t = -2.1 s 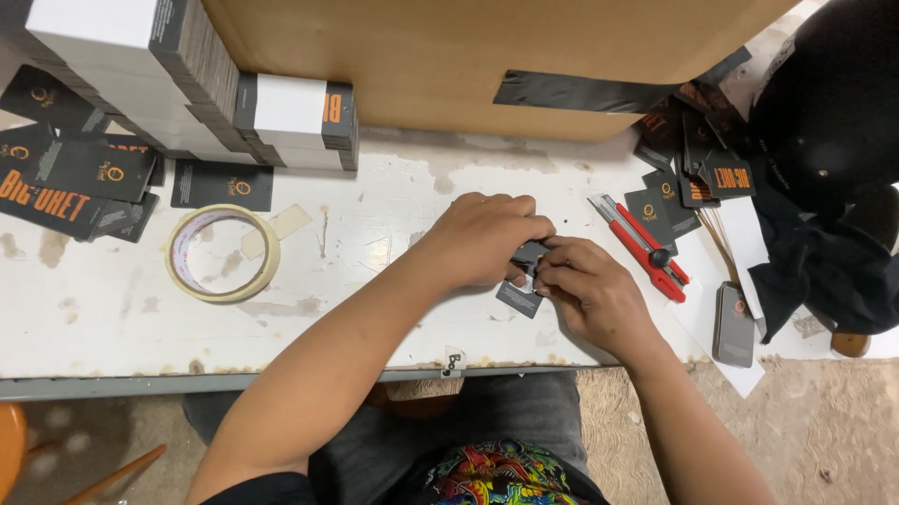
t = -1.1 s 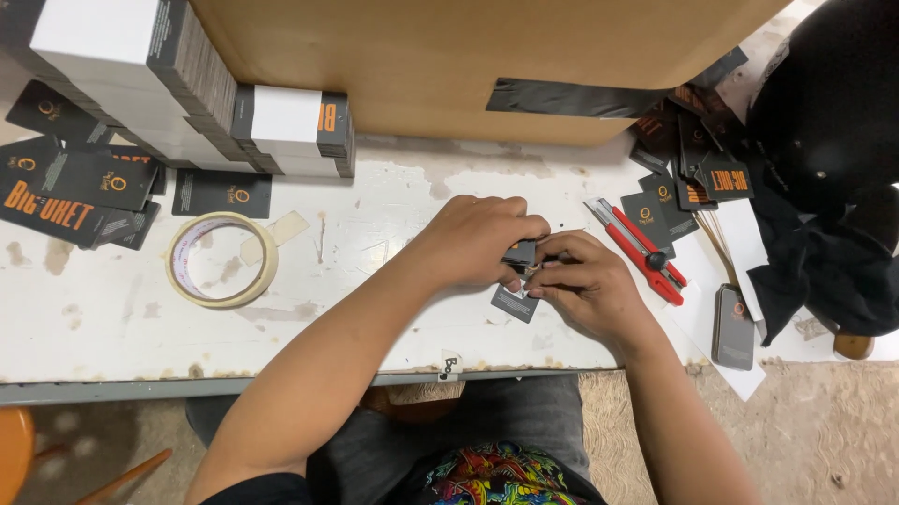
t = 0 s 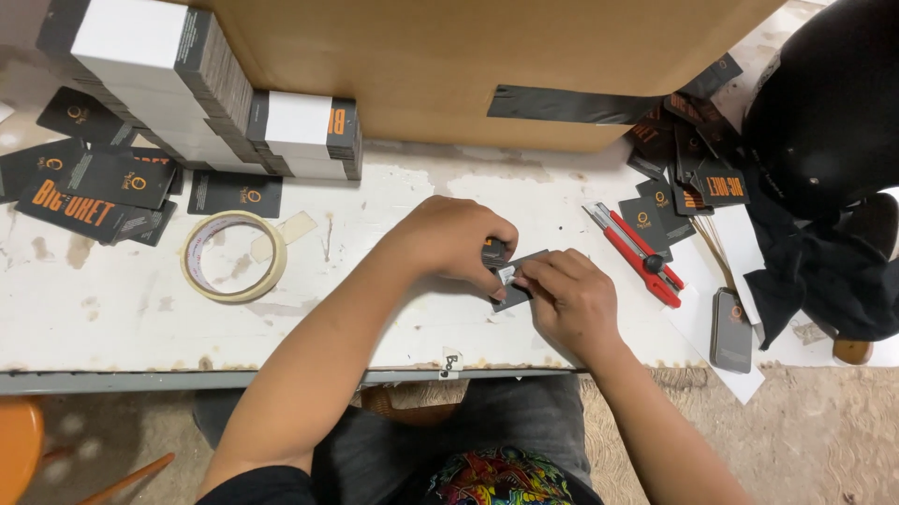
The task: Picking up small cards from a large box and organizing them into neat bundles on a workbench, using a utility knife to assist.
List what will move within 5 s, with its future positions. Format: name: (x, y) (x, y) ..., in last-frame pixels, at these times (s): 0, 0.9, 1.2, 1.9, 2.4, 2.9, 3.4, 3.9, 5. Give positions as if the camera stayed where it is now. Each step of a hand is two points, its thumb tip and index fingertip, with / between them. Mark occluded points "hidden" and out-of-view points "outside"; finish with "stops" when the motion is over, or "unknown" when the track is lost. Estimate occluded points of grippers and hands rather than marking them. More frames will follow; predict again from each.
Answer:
stack of black cards: (494, 251) (498, 256) (500, 254) (494, 244) (503, 246) (497, 209) (493, 206) (501, 235) (480, 192)
black card with orange logo: (518, 281) (515, 283) (518, 280) (524, 274) (524, 274) (517, 270) (517, 264) (519, 262) hidden
small white sticker: (506, 275) (513, 265) (520, 258) (581, 221) hidden hidden hidden hidden hidden
left hand: (496, 297)/(503, 265) (486, 287)/(505, 259) (487, 286)/(504, 258) (496, 279)/(501, 255) (504, 262)/(507, 247) (488, 231)/(503, 212) (492, 224)/(504, 202) (493, 257)/(512, 224) (475, 116)/(511, 167)
right hand: (526, 271)/(521, 276) (528, 260)/(526, 266) (532, 253)/(527, 262) (601, 216)/(592, 219) (662, 101)/(645, 100) (519, 259)/(525, 231) (524, 236)/(518, 237) (533, 234)/(525, 233) (475, 233)/(502, 173)

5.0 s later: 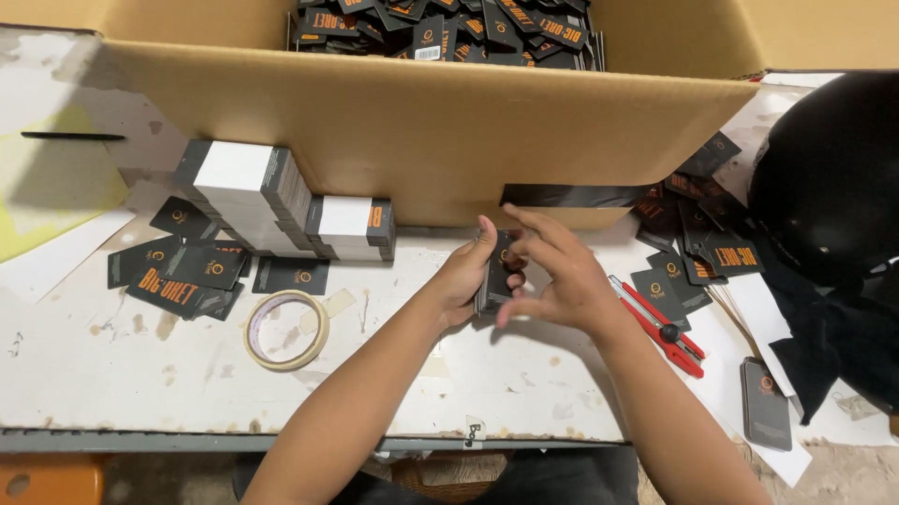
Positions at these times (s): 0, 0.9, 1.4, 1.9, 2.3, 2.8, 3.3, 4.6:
stack of black cards: (494, 274) (496, 278) (498, 275) (512, 285) (514, 274) (517, 276) (510, 261) (529, 277)
left hand: (487, 212)/(521, 251) (481, 267)/(530, 246) (482, 264)/(533, 247) (536, 303)/(543, 267) (540, 304)/(538, 270) (539, 293)/(540, 271) (531, 280)/(535, 247) (545, 305)/(553, 261)
right hand: (490, 310)/(512, 258) (492, 314)/(490, 284) (494, 313)/(500, 293) (494, 320)/(503, 238) (493, 327)/(505, 225) (494, 316)/(509, 231) (673, 292)/(698, 284) (586, 282)/(583, 265)

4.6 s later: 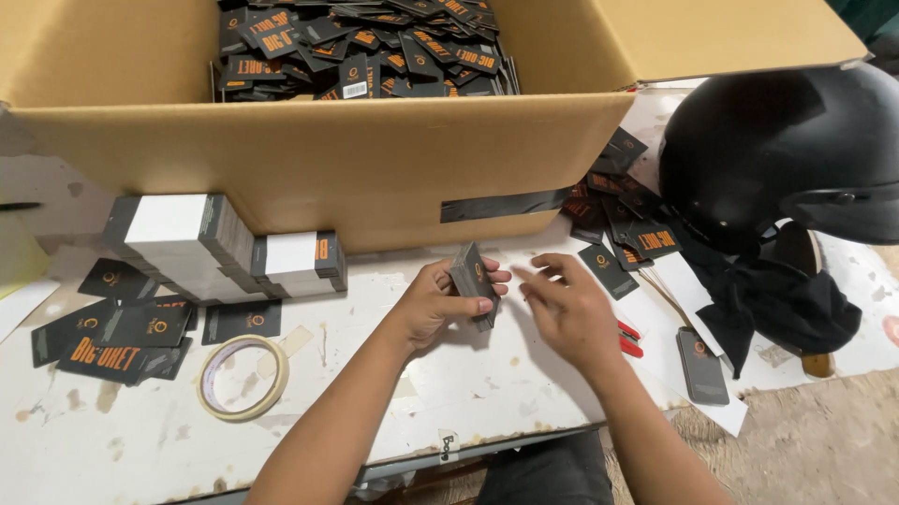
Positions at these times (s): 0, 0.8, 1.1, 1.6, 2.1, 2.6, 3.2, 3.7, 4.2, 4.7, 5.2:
stack of black cards: (475, 286) (477, 286) (475, 285) (497, 325) (480, 297) (479, 290) (487, 291) (484, 291) (476, 285) (471, 281) (465, 278)
black card with orange logo: (608, 271) (527, 273) (488, 291) hidden hidden hidden hidden hidden hidden hidden hidden
black card with orange print: (652, 240) (652, 240) (652, 240) (652, 240) (635, 243) (630, 251) (505, 292) (498, 291) hidden hidden hidden
black card with orange logo: hidden hidden hidden hidden hidden hidden (630, 237) (630, 237) (621, 239) (515, 315) (503, 315)
left hand: (493, 310)/(495, 268) (494, 309)/(495, 271) (497, 306)/(501, 265) (521, 342)/(525, 311) (506, 311)/(504, 288) (502, 316)/(502, 278) (514, 326)/(510, 267) (513, 324)/(509, 272) (504, 313)/(497, 267) (502, 304)/(490, 258) (499, 305)/(489, 258)
right hand: (528, 284)/(523, 268) (534, 305)/(535, 279) (490, 326)/(489, 293) (497, 363)/(495, 270) (605, 264)/(639, 219) (656, 264)/(654, 254) (522, 305)/(520, 317) (516, 312)/(536, 329) (627, 258)/(629, 234) (527, 314)/(525, 293) (511, 331)/(496, 288)

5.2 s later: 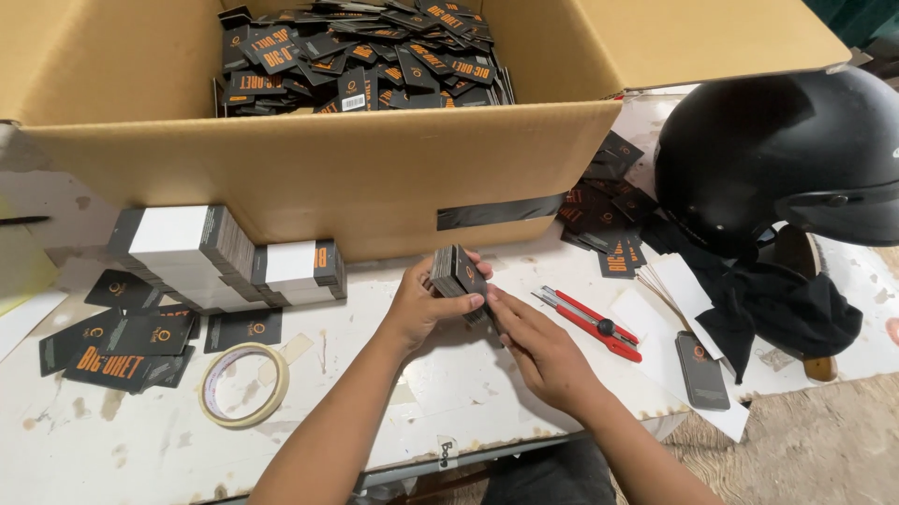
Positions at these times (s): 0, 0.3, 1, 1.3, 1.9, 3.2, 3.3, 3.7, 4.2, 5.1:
stack of black cards: (459, 282) (459, 284) (443, 273) (442, 276) (451, 285) (454, 295) (455, 297) (450, 295) (457, 301) (453, 292)
black card with orange logo: (493, 317) (494, 320) (492, 251) (484, 260) (460, 277) hidden hidden hidden hidden hidden
black card with orange logo: (607, 224) (607, 224) (607, 224) (607, 224) (607, 224) (613, 223) (620, 217) (632, 233) (471, 297) hidden
left hand: (493, 308)/(482, 262) (492, 307)/(481, 264) (470, 299)/(465, 253) (466, 300)/(463, 257) (479, 308)/(474, 271) (486, 319)/(483, 292) (485, 322)/(482, 293) (480, 315)/(479, 289) (486, 324)/(487, 289) (473, 280)/(475, 272)
right hand: (505, 334)/(489, 292) (484, 336)/(487, 272) (496, 248)/(490, 217) (491, 261)/(496, 228) (465, 290)/(470, 255) (591, 221)/(644, 227) (598, 233)/(642, 228) (630, 235)/(634, 222) (483, 308)/(482, 262) (439, 331)/(435, 254)

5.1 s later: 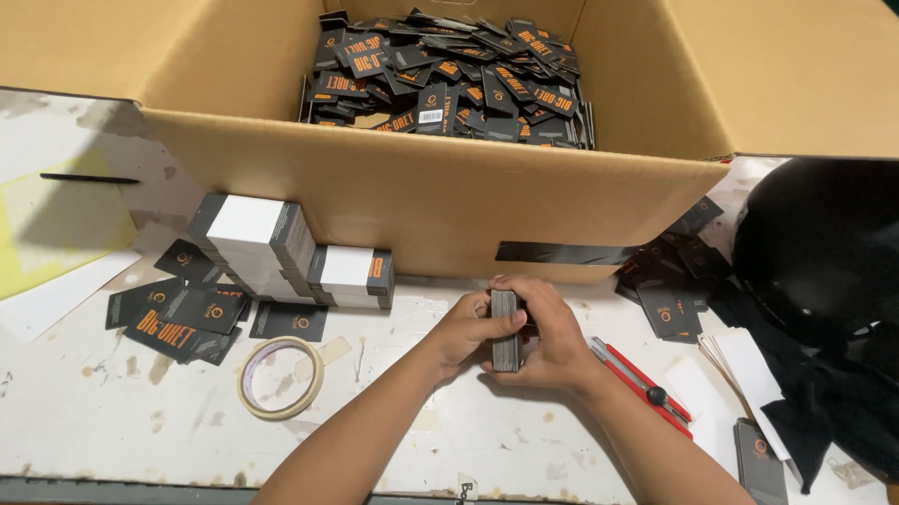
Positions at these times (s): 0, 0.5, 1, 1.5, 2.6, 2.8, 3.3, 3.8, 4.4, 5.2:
stack of black cards: (506, 330) (510, 321) (493, 293) (494, 293) (506, 304) (506, 300) (501, 286) (508, 296) (508, 294) (504, 302)
left hand: (530, 322)/(531, 312) (527, 331)/(530, 318) (514, 308)/(512, 294) (515, 309)/(513, 286) (518, 315)/(510, 289) (514, 318)/(511, 293) (511, 301)/(497, 278) (510, 302)/(515, 287) (504, 296)/(506, 286) (506, 296)/(503, 299)
right hand: (484, 368)/(496, 289) (480, 360)/(505, 278) (544, 286)/(565, 276) (535, 294)/(552, 280) (519, 306)/(535, 290) (517, 297)/(531, 297) (531, 283)/(545, 288) (533, 289)/(536, 290) (532, 288)/(538, 289) (517, 304)/(526, 301)

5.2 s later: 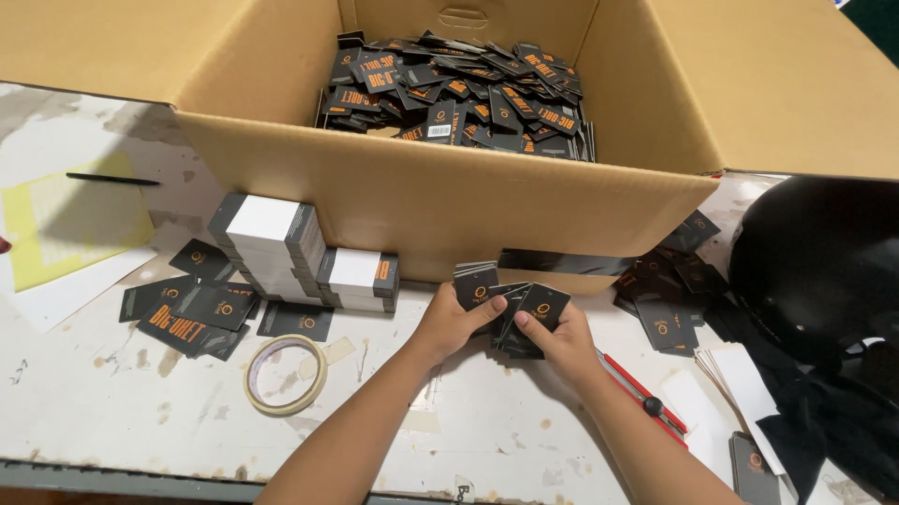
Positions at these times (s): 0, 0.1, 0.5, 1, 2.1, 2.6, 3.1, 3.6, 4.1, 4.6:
stack of black cards: (506, 306) (513, 303) (510, 308) (511, 309) (529, 300) (522, 321) (517, 352) (519, 369) (531, 382) (532, 380)
left hand: (508, 299)/(506, 302) (499, 285)/(510, 295) (490, 296)/(499, 299) (504, 292)/(502, 303) (509, 284)/(525, 300) (530, 343)/(536, 312) (536, 381)/(531, 377) (551, 371)/(562, 348) (560, 383)/(559, 355) (564, 379)/(559, 355)
right hand: (519, 308)/(527, 306) (530, 298)/(533, 297) (525, 303)/(528, 294) (527, 310)/(524, 300) (557, 293)/(557, 281) (510, 344)/(519, 285) (513, 406)/(513, 313) (499, 420)/(523, 321) (507, 429)/(568, 319) (508, 414)/(585, 326)

